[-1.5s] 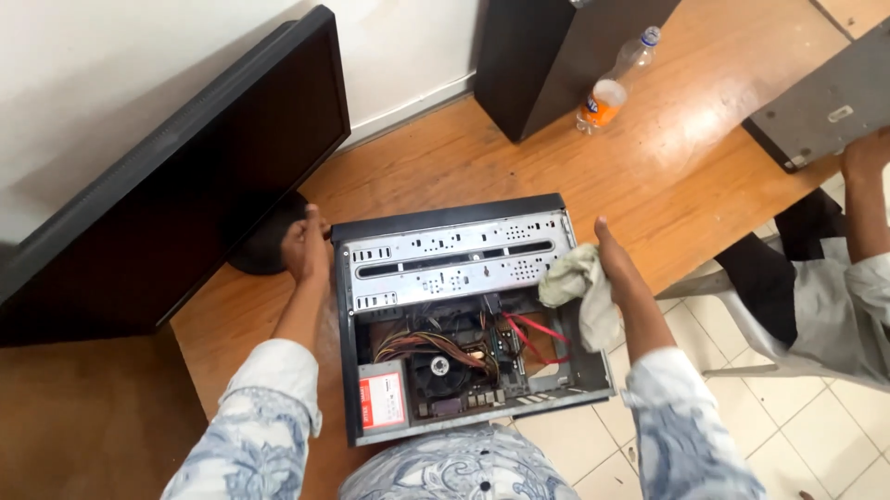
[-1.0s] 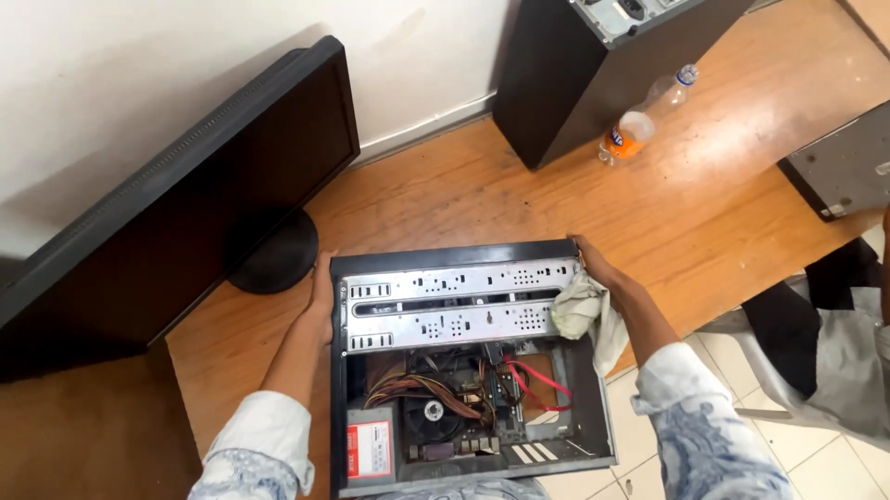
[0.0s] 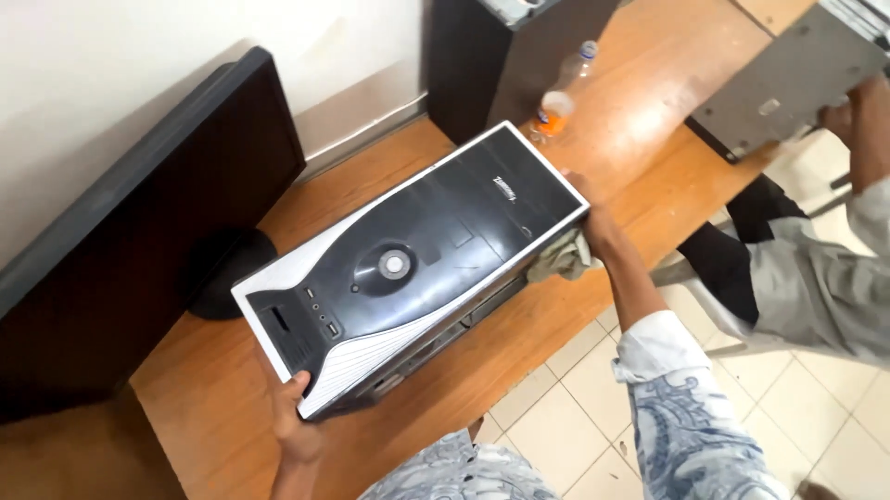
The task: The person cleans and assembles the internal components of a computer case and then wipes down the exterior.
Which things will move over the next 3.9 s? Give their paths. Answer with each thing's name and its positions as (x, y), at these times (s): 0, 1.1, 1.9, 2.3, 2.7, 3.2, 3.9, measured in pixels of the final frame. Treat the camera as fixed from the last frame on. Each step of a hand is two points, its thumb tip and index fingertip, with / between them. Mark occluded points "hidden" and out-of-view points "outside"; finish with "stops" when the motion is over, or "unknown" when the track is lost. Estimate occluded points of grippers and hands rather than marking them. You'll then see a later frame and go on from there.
black and silver computer case: (414, 278) (432, 276) (424, 291) (427, 285) (435, 284) (431, 280) (421, 280)
pale green and white cloth: (562, 256) (402, 288) (442, 275) (484, 249) (393, 325) (389, 341) (485, 331)
left hand: (300, 380)/(280, 326) (293, 299)/(262, 279) (299, 306)/(256, 281) (293, 284)/(277, 252) (303, 275)/(283, 260) (294, 276)/(278, 266) (288, 283)/(272, 272)
right hand: (574, 171)/(550, 187) (369, 352)/(372, 303) (390, 309)/(399, 269) (436, 263)/(448, 225) (367, 362)/(367, 313) (374, 399)/(358, 366) (445, 346)/(454, 312)

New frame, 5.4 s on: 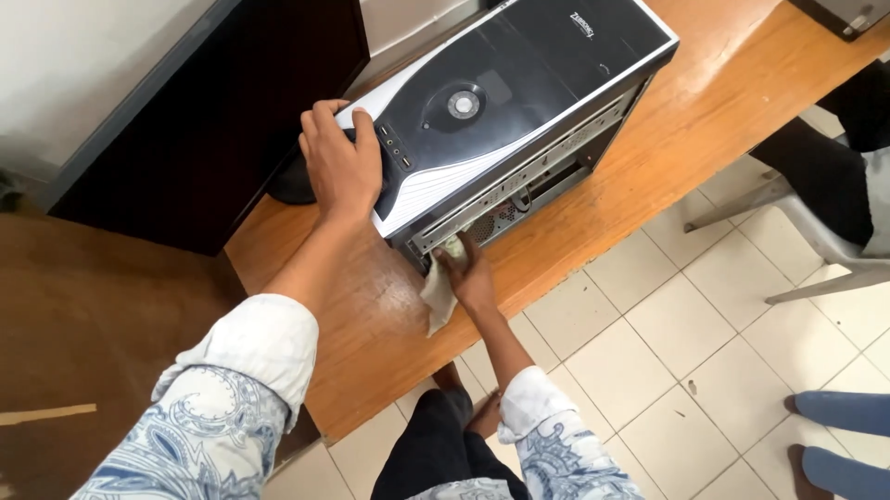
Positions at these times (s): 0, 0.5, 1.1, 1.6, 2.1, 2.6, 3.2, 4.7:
pale green and white cloth: (442, 281) (453, 270) (432, 279) (430, 304) (434, 307) (489, 137) (483, 108) (554, 66)
left hand: (359, 110)/(343, 106) (361, 109)/(344, 106) (362, 110)/(347, 106) (361, 114)/(346, 108) (378, 115)/(363, 90) (391, 122)/(372, 112) (380, 114)/(365, 111) (390, 116)/(369, 107)
right hand: (437, 249)/(464, 228) (456, 235)/(456, 235) (438, 279)/(438, 241) (431, 283)/(430, 250) (444, 288)/(446, 274) (449, 191)/(474, 127) (456, 141)/(468, 97) (520, 114)/(542, 83)

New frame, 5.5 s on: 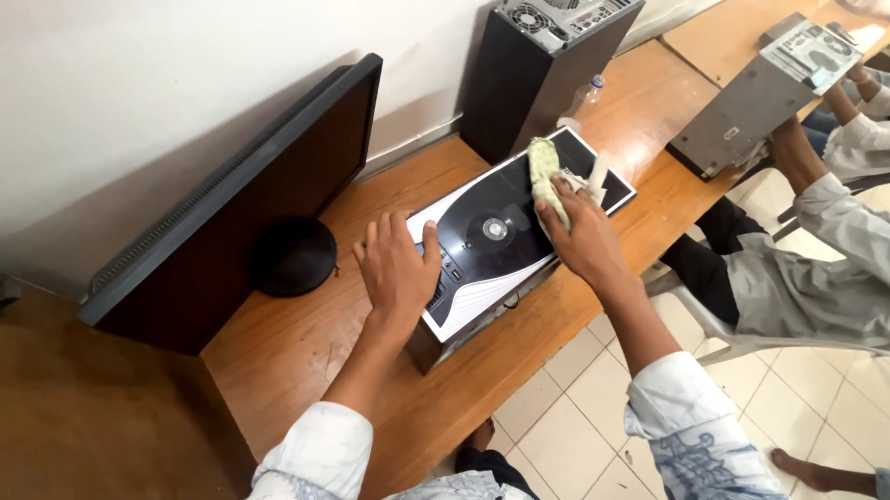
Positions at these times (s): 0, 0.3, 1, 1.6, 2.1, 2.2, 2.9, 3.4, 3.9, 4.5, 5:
black and silver computer case: (512, 243) (510, 241) (504, 243) (509, 242) (509, 239) (507, 239) (512, 231) (506, 222) (504, 231) (500, 237) (491, 243)
pale green and white cloth: (560, 181) (550, 191) (551, 189) (522, 218) (515, 222) (521, 219) (489, 286) (467, 280) (461, 287) (472, 288) (478, 294)
left hand: (430, 223)/(409, 224) (429, 224)/(408, 220) (429, 227)/(407, 217) (416, 225)/(408, 216) (409, 224)/(410, 214) (408, 224)/(408, 215) (404, 223)/(405, 211) (397, 209)/(390, 209) (394, 205)/(388, 212) (387, 208)/(377, 216) (399, 217)/(393, 215)
right hand: (540, 205)/(550, 187) (528, 226)/(540, 195) (519, 222)/(539, 188) (491, 250)/(506, 224) (485, 251)/(500, 232) (488, 250)/(505, 238) (434, 353)/(463, 292) (437, 351)/(449, 294) (454, 343)/(449, 296) (464, 332)/(457, 299) (469, 334)/(462, 293)

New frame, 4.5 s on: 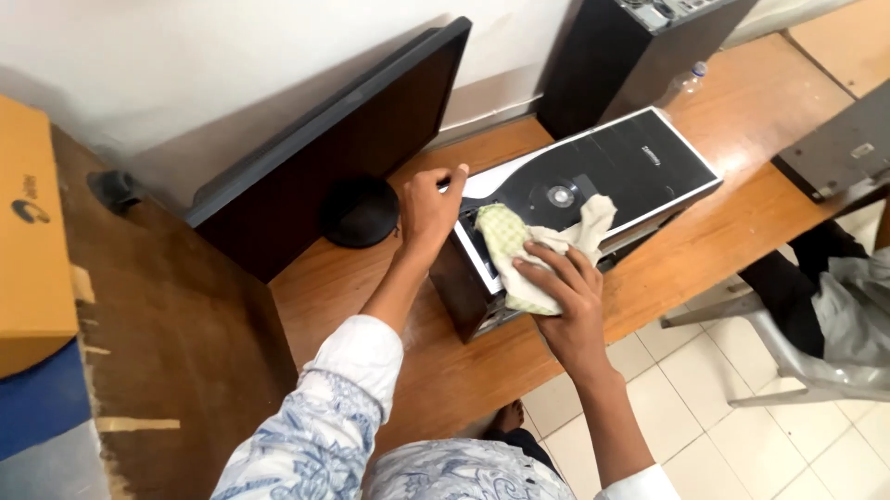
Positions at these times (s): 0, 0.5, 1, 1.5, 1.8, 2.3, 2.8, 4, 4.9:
black and silver computer case: (573, 211) (562, 217) (562, 220) (551, 213) (560, 203) (573, 218) (574, 214) (546, 211) (528, 205)
pale green and white cloth: (537, 253) (542, 259) (530, 225) (561, 222) (559, 214) (569, 215) (568, 217) (550, 219) (544, 211)
left hand: (464, 166)/(453, 174) (474, 176)/(468, 175) (486, 183)/(462, 177) (480, 188)/(446, 181) (485, 181)/(457, 170) (508, 186)/(475, 179) (499, 186)/(469, 178) (468, 198)/(444, 188) (461, 190)/(439, 183)
right hand: (520, 295)/(520, 261) (526, 297)/(526, 254) (498, 238)/(543, 195) (524, 224)/(558, 194) (518, 236)/(557, 197) (524, 229)/(563, 196) (518, 233)/(554, 202) (510, 226)/(547, 194) (499, 234)/(535, 193)

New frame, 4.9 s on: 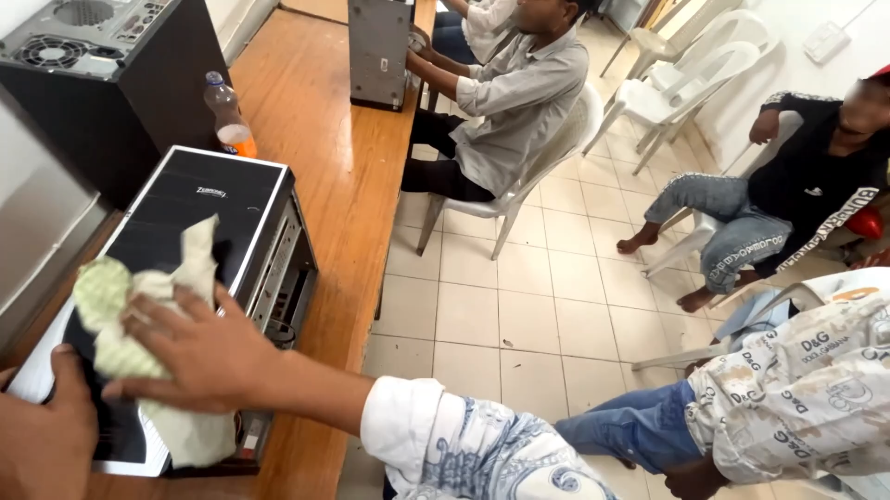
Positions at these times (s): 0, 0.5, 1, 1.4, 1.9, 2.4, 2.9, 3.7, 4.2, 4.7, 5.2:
black and silver computer case: (174, 306) (180, 322) (175, 325) (198, 303) (205, 300) (194, 295) (198, 297) (199, 287) (197, 279) (195, 284) (198, 286)
pale green and white cloth: (156, 319) (194, 298) (189, 284) (205, 278) (205, 279) (198, 293) (201, 292) (171, 343) (154, 373) (167, 358) (186, 337)
left hand: (68, 370)/(35, 388) (60, 368)/outside (66, 372)/(2, 406) (87, 348)/(41, 377) (88, 343)/(41, 373) (83, 342)/(25, 375) (85, 344)/(29, 378) (64, 345)/(51, 373) (62, 350)/(51, 376) (58, 352)/(45, 377) (59, 352)/(42, 376)
right hand: (120, 390)/(132, 311) (118, 357)/(142, 284) (118, 339)/(127, 273) (164, 338)/(155, 279) (157, 356)/(156, 295) (142, 364)/(157, 294) (134, 361)/(160, 295) (140, 421)/(119, 352) (143, 474)/(109, 411) (140, 449)/(119, 382) (153, 404)/(143, 340)

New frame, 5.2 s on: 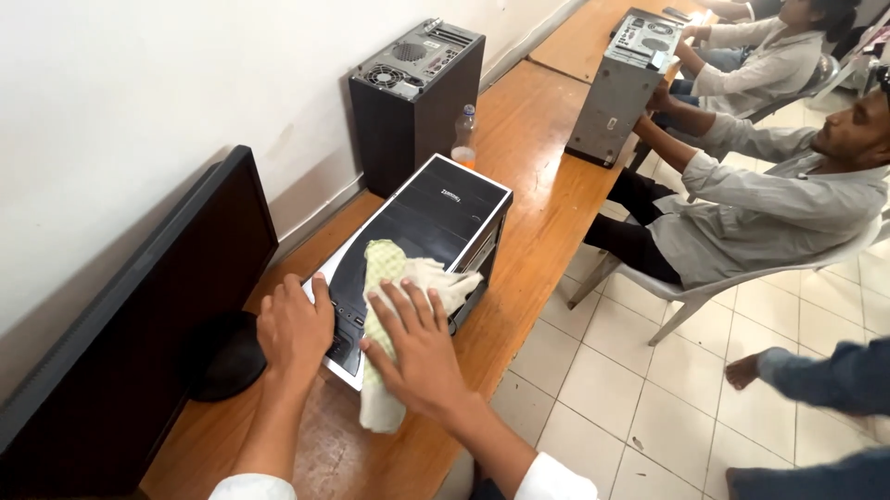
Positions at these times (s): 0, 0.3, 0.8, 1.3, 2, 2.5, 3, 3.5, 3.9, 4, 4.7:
black and silver computer case: (410, 267) (412, 267) (406, 285) (404, 281) (409, 282) (405, 280) (410, 276) (404, 279) (398, 277) (399, 280) (431, 260)
pale green and white cloth: (400, 303) (382, 322) (467, 218) (452, 229) (494, 223) (482, 217) (507, 247) (487, 334) (472, 297) (472, 286) (537, 227)
left hand: (320, 277)/(301, 288) (318, 278)/(304, 289) (319, 279)/(305, 288) (321, 279)/(305, 287) (323, 279)/(307, 285) (313, 283)/(302, 288) (313, 279)/(299, 289) (261, 320)/(291, 316) (346, 386)/(337, 384) (389, 393)/(382, 403) (510, 393)/(474, 343)
right hand: (365, 341)/(374, 292) (344, 381)/(344, 326) (432, 216)/(450, 185) (410, 229)/(422, 193) (469, 166)/(484, 195) (453, 184)/(458, 170) (499, 230)/(484, 240) (500, 265)/(470, 283) (439, 238)/(422, 246) (432, 233)/(423, 252) (516, 178)/(524, 181)

